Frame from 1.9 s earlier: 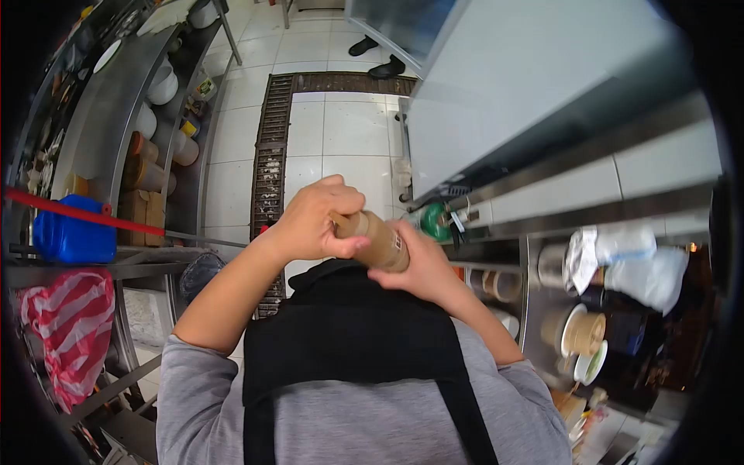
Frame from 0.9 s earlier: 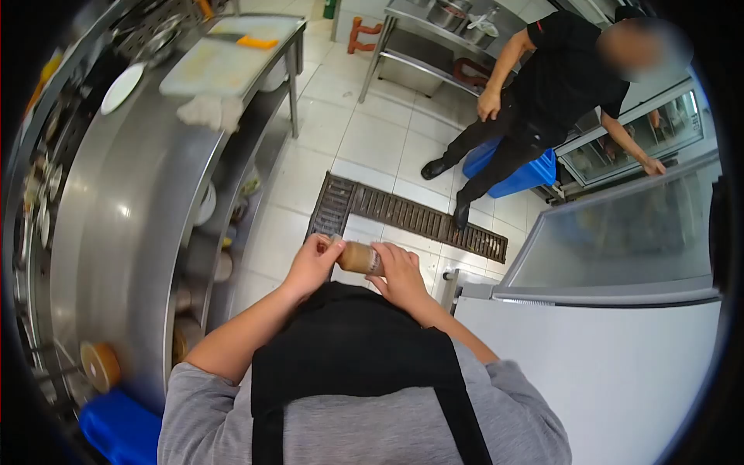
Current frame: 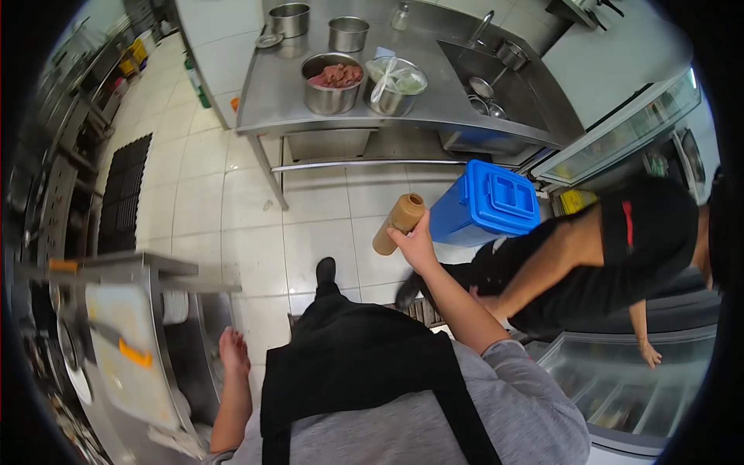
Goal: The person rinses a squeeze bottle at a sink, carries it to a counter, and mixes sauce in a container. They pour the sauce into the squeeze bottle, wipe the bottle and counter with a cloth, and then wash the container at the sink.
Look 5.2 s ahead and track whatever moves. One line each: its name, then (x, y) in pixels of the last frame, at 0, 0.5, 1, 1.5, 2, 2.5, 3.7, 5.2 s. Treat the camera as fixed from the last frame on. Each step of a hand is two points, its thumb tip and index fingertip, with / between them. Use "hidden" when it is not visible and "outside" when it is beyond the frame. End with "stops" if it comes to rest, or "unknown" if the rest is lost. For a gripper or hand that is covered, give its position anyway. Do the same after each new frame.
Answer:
translucent squeeze bottle: (398, 224) (493, 136) (507, 41) (465, 55) (468, 47) (482, 79) (474, 40) (482, 67)
small clear nozzle cap: (390, 280) (414, 130) (421, 102) (423, 89) (455, 40) (470, 40) (453, 32) (467, 40)
left hand: (227, 328)/(229, 327) (418, 137)/(425, 116) (428, 112)/(414, 88) (428, 96)/(417, 81) (459, 41)/(452, 38) (477, 46)/(470, 38) (454, 34)/(451, 31) (471, 44)/(466, 38)
right hand: (388, 231)/(411, 205) (500, 128)/(511, 138) (502, 38)/(516, 41) (460, 54)/(468, 50) (465, 45)/(473, 42) (488, 77)/(480, 76) (471, 36)/(478, 34) (490, 72)/(481, 67)

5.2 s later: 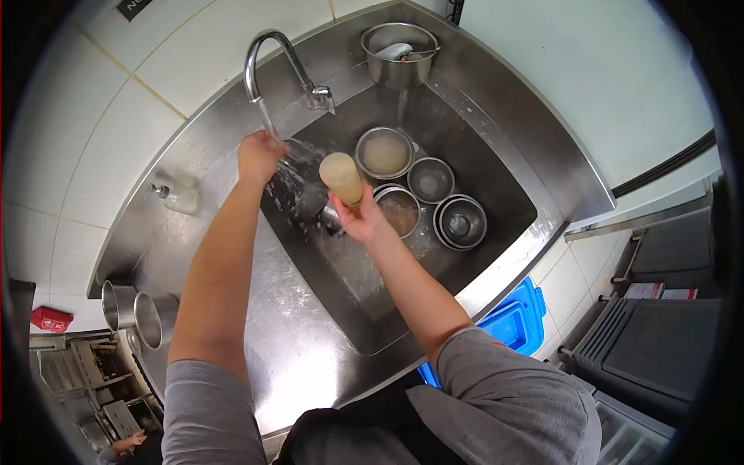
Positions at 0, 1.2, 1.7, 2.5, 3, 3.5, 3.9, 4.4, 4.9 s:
translucent squeeze bottle: (342, 179) (282, 167) (280, 161) (335, 262) (389, 330) (379, 340) (399, 366) (396, 371) (429, 442)
small clear nozzle cap: (276, 144) hidden hidden hidden (300, 305) (282, 408) (299, 413) (304, 415) (320, 396)
left hand: (287, 150)/(273, 138) (302, 178)/(280, 165) (295, 178)/(264, 166) (311, 238)/(349, 245) (307, 312)/(299, 297) (292, 410)/(280, 394) (310, 415)/(298, 400) (312, 415)/(306, 405) (331, 397)/(324, 385)
right hand: (361, 175)/(338, 180) (266, 154)/(270, 128) (308, 119)/(320, 120) (324, 278)/(341, 235) (383, 347)/(386, 327) (373, 348)/(379, 334) (396, 372)/(400, 361) (387, 385)/(395, 369) (407, 449)/(439, 440)

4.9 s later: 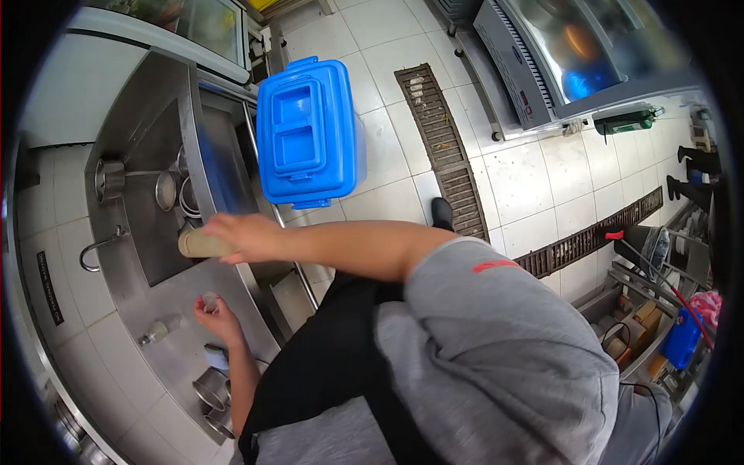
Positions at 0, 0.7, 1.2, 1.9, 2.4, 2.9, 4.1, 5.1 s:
translucent squeeze bottle: (206, 243) (587, 273) (603, 285) (647, 265) (700, 200) (701, 196) hidden hidden
small clear nozzle cap: (209, 303) (378, 176) (525, 148) (613, 141) (678, 144) hidden hidden hidden
left hand: (215, 296)/(199, 295) (400, 188)/(398, 165) (497, 145)/(492, 138) (623, 146)/(622, 141) (684, 143)/(684, 146) (682, 121)/(681, 120) unknown
right hand: (225, 264)/(208, 233) (583, 273)/(593, 275) (600, 288)/(607, 292) (643, 269)/(647, 268) (708, 212)/(703, 209) (700, 199)/(704, 199) unknown

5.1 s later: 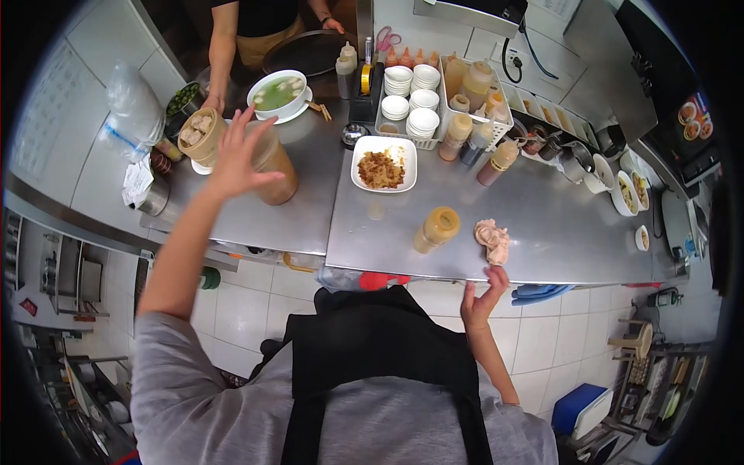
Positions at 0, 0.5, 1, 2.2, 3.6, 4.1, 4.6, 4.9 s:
large plastic sauce container: (269, 166) (269, 166) (267, 160) (282, 183) (293, 186) stops
round translucent lid: (252, 142) (204, 142) (208, 198) stops
metal spoon: hidden hidden (263, 156) hidden hidden (269, 190) (274, 175) (278, 201)
left hand: (277, 160)/(268, 113) (204, 157)/(207, 116) (249, 199)/(240, 140) (276, 223)/(258, 165) (286, 229)/(282, 196) (286, 228)/(282, 198) (287, 230)/(278, 192) (288, 231)/(278, 192)
right hand: (467, 279)/(491, 266) (322, 265)/(324, 247) (275, 129)/(287, 119) (265, 189)/(266, 183) (265, 185)/(270, 182) (267, 173)/(269, 167) (270, 173)/(276, 169) (267, 190)/(273, 186)

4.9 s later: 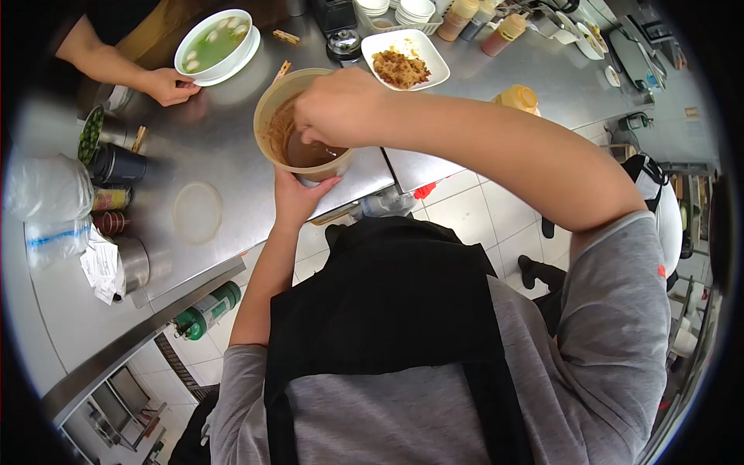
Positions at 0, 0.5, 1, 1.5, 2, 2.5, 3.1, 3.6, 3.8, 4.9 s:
translucent squeeze bottle: (516, 101) (516, 101) (516, 101) (560, 131) (586, 128) (590, 118) (590, 114) (590, 120) (589, 123) (583, 118)
large plastic sauce container: (307, 127) (311, 134) (590, 34) (611, 86) (636, 85) (642, 79) (645, 77) (647, 81) (651, 85) (659, 81)
metal spoon: (327, 148) (452, 64) (600, 10) (626, 75) (651, 78) hidden hidden hidden hidden hidden
left hand: (338, 181)/(297, 143) (339, 181)/(314, 151) (508, 125)/(490, 65) (569, 138)/(562, 103) (600, 135)/(591, 100) (604, 126)/(592, 91) (605, 123)/(590, 87) (606, 129)/(591, 92) (603, 131)/(591, 95) (596, 124)/(586, 89)
right hand: (317, 139)/(318, 130) (311, 76)/(304, 62) (620, 10)/(623, 2) (627, 77)/(634, 74) (655, 82)/(659, 83) (663, 76)/(668, 77) (669, 74)/(674, 73) (672, 77)/(676, 77) (675, 83)/(679, 83) unknown

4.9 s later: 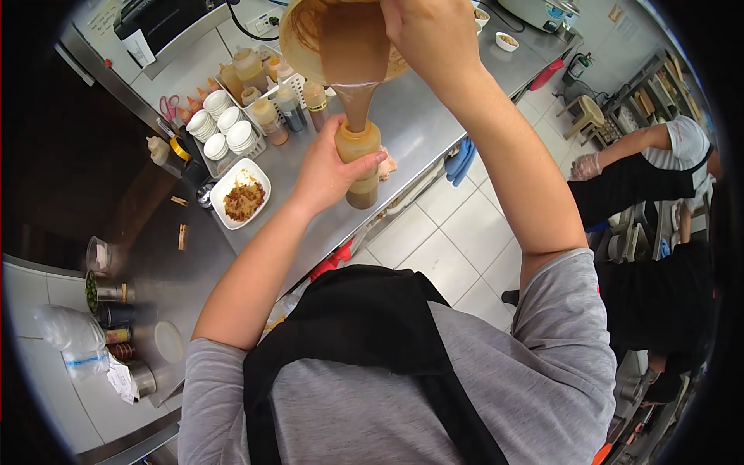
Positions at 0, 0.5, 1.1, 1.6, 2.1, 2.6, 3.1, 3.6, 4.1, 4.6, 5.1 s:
translucent squeeze bottle: (359, 163) (361, 160) (363, 148) (359, 142) (354, 143) (318, 151) (262, 172) (262, 186) (290, 196) (278, 209) (278, 209)
large plastic sauce container: (345, 35) (347, 25) (344, 16) (336, 12) (323, 5) (266, 14) (214, 42) (258, 68) (321, 114) (262, 114) (241, 96)
metal spoon: hidden hidden hidden hidden (372, 12) (320, 30) (250, 50) (316, 91) (348, 115) (252, 97) (238, 80)
left hand: (379, 156)/(355, 121) (381, 154)/(355, 119) (385, 141)/(357, 109) (378, 131)/(354, 100) (373, 128)/(349, 102) (344, 129)/(322, 102) (304, 145)/(290, 119) (302, 167)/(288, 140) (322, 207)/(292, 165) (198, 100)/(263, 95) (184, 91)/(230, 64)
right hand: outside outside outside (390, 5)/outside (370, 38)/(357, 27) (323, 57)/(310, 58) (265, 69)/(241, 71) (309, 49)/(304, 34) (356, 101)/(367, 97) (274, 94)/(261, 86) (273, 82)/(282, 77)

